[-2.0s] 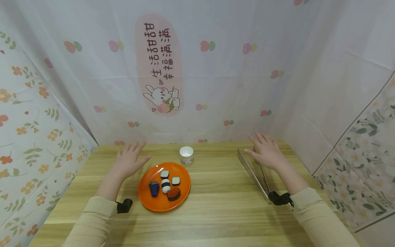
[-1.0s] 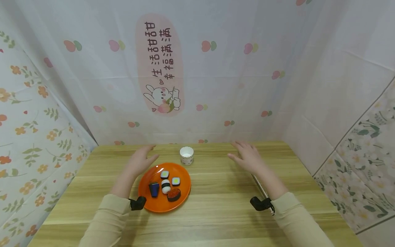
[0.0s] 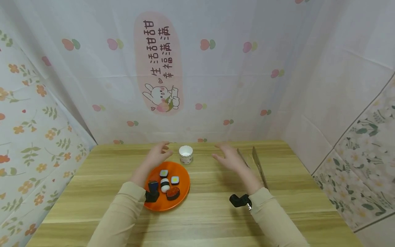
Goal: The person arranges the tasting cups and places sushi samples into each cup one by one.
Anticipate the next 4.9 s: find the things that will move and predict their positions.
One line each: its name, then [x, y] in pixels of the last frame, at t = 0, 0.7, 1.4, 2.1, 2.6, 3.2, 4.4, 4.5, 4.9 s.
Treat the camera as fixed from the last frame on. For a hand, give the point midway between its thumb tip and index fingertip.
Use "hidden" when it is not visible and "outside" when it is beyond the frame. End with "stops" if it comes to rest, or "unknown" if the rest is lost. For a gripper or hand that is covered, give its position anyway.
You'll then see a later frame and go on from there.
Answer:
stack of paper tasting cups: [186, 154] [186, 154] [186, 154] [186, 154] [188, 154] [188, 155] [193, 154] [193, 154] [196, 157]
left hand: [174, 147] [179, 147] [183, 149] [186, 152] [188, 153] [189, 153] [197, 155] [197, 155] [200, 158]
right hand: [216, 150] [204, 150] [197, 151] [192, 154] [194, 153] [193, 153] [197, 153] [198, 154] [200, 157]

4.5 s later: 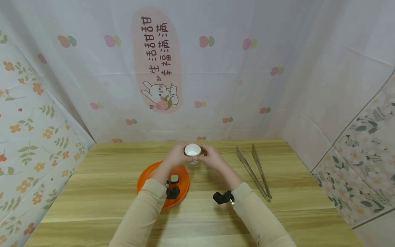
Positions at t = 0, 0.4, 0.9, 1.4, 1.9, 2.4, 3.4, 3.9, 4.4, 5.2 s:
stack of paper tasting cups: [193, 152] [195, 155] [198, 161] [198, 167] [197, 172] [197, 174] [194, 176] [194, 179] [194, 180] [189, 173]
pink patterned paper cup: hidden hidden hidden hidden hidden hidden [195, 173] [196, 170] [196, 165] [206, 157]
left hand: [196, 154] [199, 157] [202, 164] [201, 169] [199, 174] [199, 175] [198, 176] [197, 176] [197, 176] [191, 174]
right hand: [197, 152] [199, 155] [202, 160] [204, 167] [202, 172] [201, 175] [201, 181] [202, 178] [202, 173] [210, 164]

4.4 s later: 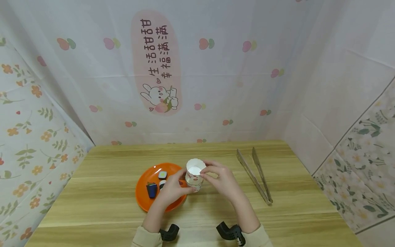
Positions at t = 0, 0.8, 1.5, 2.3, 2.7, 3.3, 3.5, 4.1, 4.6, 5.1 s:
stack of paper tasting cups: [194, 183] [189, 177] [188, 176] [188, 176] [188, 176] [188, 176] [188, 176] [189, 177] stops
pink patterned paper cup: [196, 169] [206, 160] [206, 164] [205, 169] stops
right hand: [202, 176] [210, 167] [210, 170] [209, 175] [209, 175] [210, 172] [210, 171] [208, 169] [203, 175] [200, 181]

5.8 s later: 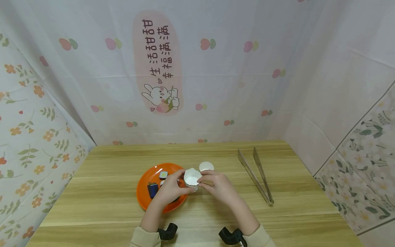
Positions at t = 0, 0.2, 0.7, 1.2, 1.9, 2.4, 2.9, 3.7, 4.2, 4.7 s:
green scalloped paper cup: [193, 177] [193, 177] [193, 177] [194, 176] [194, 177] [196, 174] [203, 168] [217, 160] [222, 160] [223, 162]
right hand: [200, 186] [200, 185] [201, 185] [202, 184] [202, 185] [205, 182] [210, 177] [223, 169] [227, 168] [229, 169]

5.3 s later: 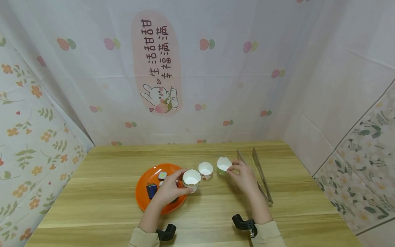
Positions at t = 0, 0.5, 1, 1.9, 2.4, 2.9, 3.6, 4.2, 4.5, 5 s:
right hand: [229, 173] [229, 174] [229, 176] [229, 174] [228, 171] [226, 169] [216, 172] [205, 180] [202, 183] [201, 185]

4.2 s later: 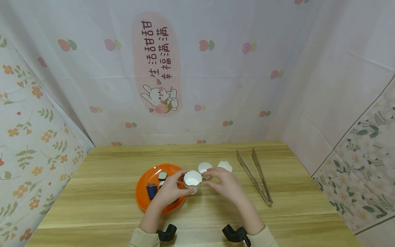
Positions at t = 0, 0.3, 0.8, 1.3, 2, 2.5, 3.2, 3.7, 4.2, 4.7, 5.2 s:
pale green scalloped paper cup: hidden [193, 179] [193, 179] [193, 179] [193, 180] [193, 179] [195, 177] [199, 175] [201, 174] [205, 178] [207, 182]
right hand: [205, 180] [202, 183] [201, 185] [201, 186] [201, 187] [202, 186] [203, 185] [206, 183] [209, 181] [213, 184] [215, 188]

